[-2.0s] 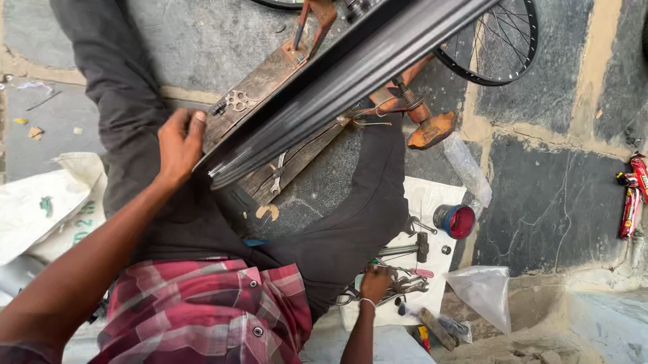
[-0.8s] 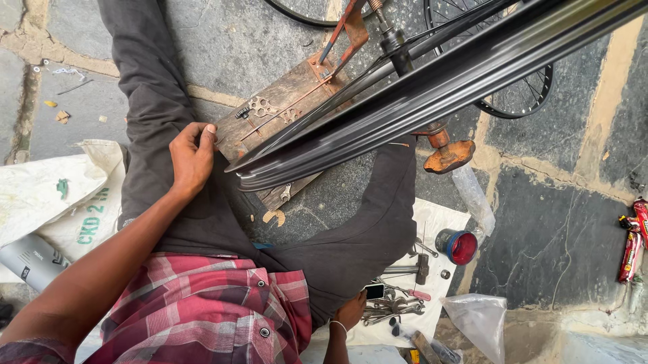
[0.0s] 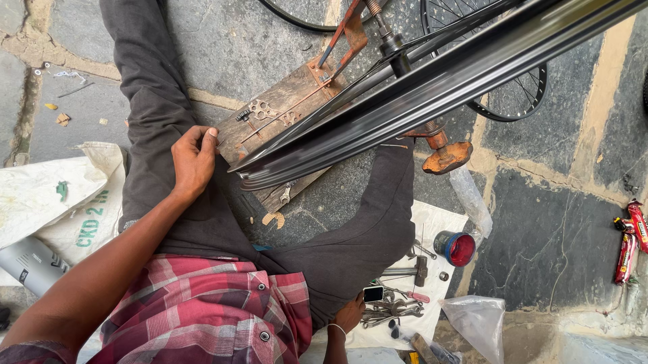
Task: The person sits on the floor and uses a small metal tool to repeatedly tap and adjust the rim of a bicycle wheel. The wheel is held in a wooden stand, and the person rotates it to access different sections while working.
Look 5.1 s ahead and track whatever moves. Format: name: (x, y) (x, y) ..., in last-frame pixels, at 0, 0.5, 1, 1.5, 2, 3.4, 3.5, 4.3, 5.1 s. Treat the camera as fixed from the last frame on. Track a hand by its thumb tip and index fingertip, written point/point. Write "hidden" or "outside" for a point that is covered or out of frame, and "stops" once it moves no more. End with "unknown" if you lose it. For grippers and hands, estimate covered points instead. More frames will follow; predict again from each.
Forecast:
black spoked bicycle wheel: (407, 83) (351, 107) (297, 106) (296, 101) (198, 80) (207, 64) (223, 72) (272, 95) (292, 107)
left hand: (213, 130)/(218, 136) (211, 125)/(212, 133) (210, 124)/(210, 131) (194, 231)/(180, 234) (197, 230)/(183, 234) (203, 215)/(182, 223) (220, 208)/(204, 196) (242, 181)/(236, 169) (259, 185)/(245, 163)
right hand: (350, 294)/(358, 284) (350, 283)/(350, 289) (338, 191)/(340, 189) (297, 141)/(294, 164) (297, 135)/(291, 155) (302, 133)/(297, 153) (301, 132)/(295, 153) stops

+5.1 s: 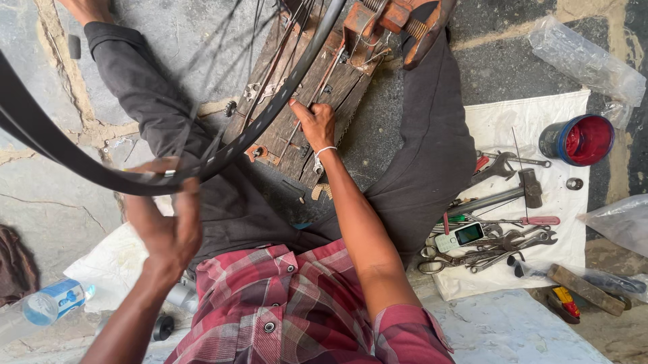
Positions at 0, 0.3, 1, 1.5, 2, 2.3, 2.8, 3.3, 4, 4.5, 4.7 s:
black spoked bicycle wheel: (177, 86) (177, 85) (180, 66) outside outside outside outside outside (296, 43) (346, 16) (340, 18)
small round metal spoke wrench: hidden hidden (289, 136) (165, 74) hidden hidden hidden hidden (334, 159) stops
left hand: (190, 176)/(167, 161) (226, 174)/(208, 154) (99, 205)/(73, 187) (176, 134)/(111, 51) (159, 126)/(125, 53) (151, 133)/(97, 33) (145, 90)/outside unknown
right hand: (293, 101)/(303, 124) (293, 102)/(302, 126) (282, 143)/(291, 139) (154, 92)/(147, 45) (152, 78)/(114, 9) (121, 75)/(143, 6) outside outside (331, 160)/(333, 160) stops

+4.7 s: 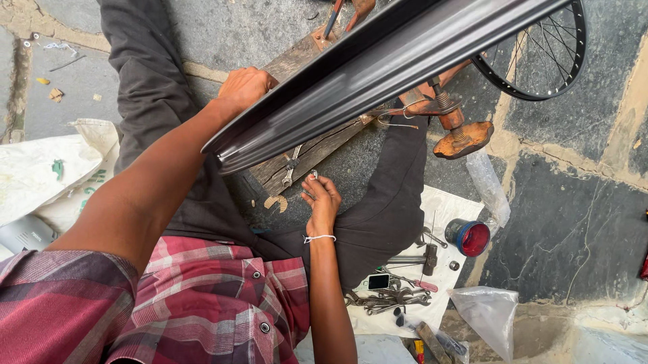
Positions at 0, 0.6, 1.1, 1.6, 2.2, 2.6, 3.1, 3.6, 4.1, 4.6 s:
black spoked bicycle wheel: (380, 71) (380, 74) (378, 76) (378, 74) (382, 75) (380, 75) (379, 75) (349, 77) stops
small round metal spoke wrench: (313, 175) (313, 176) (314, 178) (314, 178) (296, 175) (270, 172) (248, 180) (241, 210) (227, 189) (241, 175)
right hand: (313, 178)/(310, 176) (313, 180)/(310, 178) (313, 180)/(311, 179) (313, 180)/(312, 180) (294, 181)/(297, 177) (256, 174)/(268, 174) (239, 163)/(249, 162) (214, 191)/(245, 206) (211, 169)/(233, 192) (238, 160)/(246, 163)

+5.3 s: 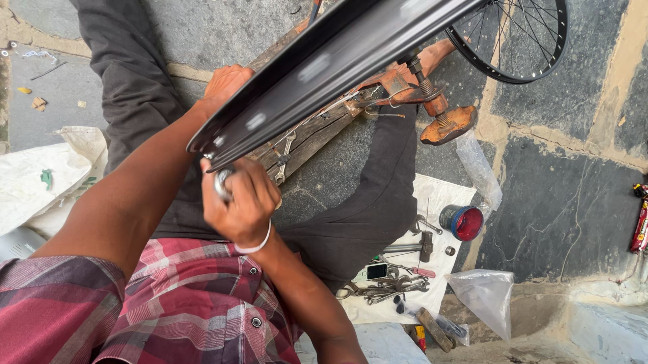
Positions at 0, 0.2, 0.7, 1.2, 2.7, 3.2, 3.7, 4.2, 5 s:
black spoked bicycle wheel: (334, 69) (326, 70) (320, 72) (325, 70) (469, 81) (482, 121) (515, 118) (536, 142) (253, 80)
small round metal spoke wrench: (224, 184) (228, 202) (217, 196) (234, 171) hidden (432, 137) hidden hidden (289, 156)
left hand: (255, 87)/(250, 89) (260, 91)/(250, 96) (263, 91)/(253, 96) (255, 89)/(246, 96) (342, 193)/(344, 85) (401, 184)/(411, 115) (435, 172)/(434, 111) (474, 199)/(484, 128) (96, 55)/(142, 67)
right hand: (207, 164)/(231, 190) (197, 177)/(230, 204) (194, 171)/(225, 200) (225, 160)/(238, 173) (350, 147)/(373, 108) (405, 139)/(406, 99) (438, 147)/(468, 106) (443, 177)/(473, 143) (287, 161)/(292, 154)

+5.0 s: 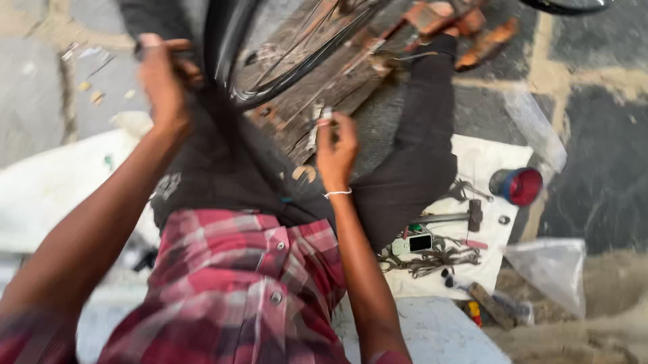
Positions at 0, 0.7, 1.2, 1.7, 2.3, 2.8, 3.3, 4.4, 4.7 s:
black spoked bicycle wheel: (283, 42) (189, 54) (202, 44) (216, 46) (237, 47) (246, 45) (287, 59) (334, 31) outside
small round metal spoke wrench: (326, 117) (317, 92) (320, 87) (319, 88) (320, 88) (320, 86) (322, 85) (307, 125) (391, 51)
left hand: (145, 32)/(186, 44) (208, 122)/(195, 129) (239, 131)/(230, 117) (264, 139)/(251, 117) (265, 119)/(255, 96) (259, 114)/(253, 98) (175, 77)/(150, 58) (268, 156)/(237, 112) (341, 112)/(336, 3)
right hand: (324, 122)/(329, 115) (311, 101)/(316, 93) (313, 96)/(318, 89) (313, 97)/(317, 90) (314, 96)/(318, 89) (314, 96)/(318, 88) (317, 95)/(321, 87) (303, 135)/(318, 118) (364, 72)/(392, 16)

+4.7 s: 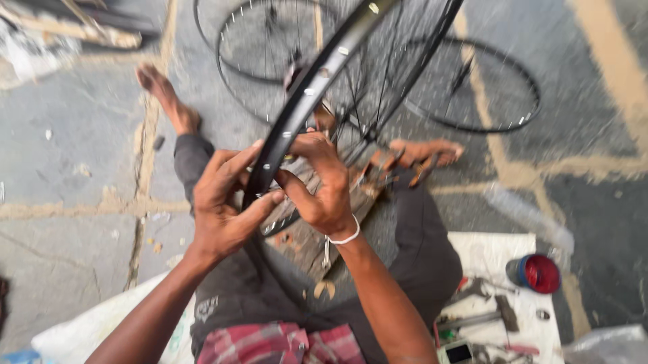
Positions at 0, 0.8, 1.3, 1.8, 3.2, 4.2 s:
black spoked bicycle wheel: (349, 106) (355, 110) (355, 108) (338, 128) (220, 201) (226, 197)
small round metal spoke wrench: (289, 159) hidden hidden (357, 124) (309, 212) (308, 212)
left hand: (279, 196)/(258, 146) (299, 164)/(285, 123) (306, 159)/(308, 113) (348, 106)/(338, 42) (245, 248)/(240, 246) (257, 247)/(250, 242)
right hand: (281, 171)/(280, 144) (293, 139)/(310, 118) (295, 153)/(315, 119) (353, 141)/(361, 134) (304, 219)/(307, 213) (304, 219)/(307, 213)

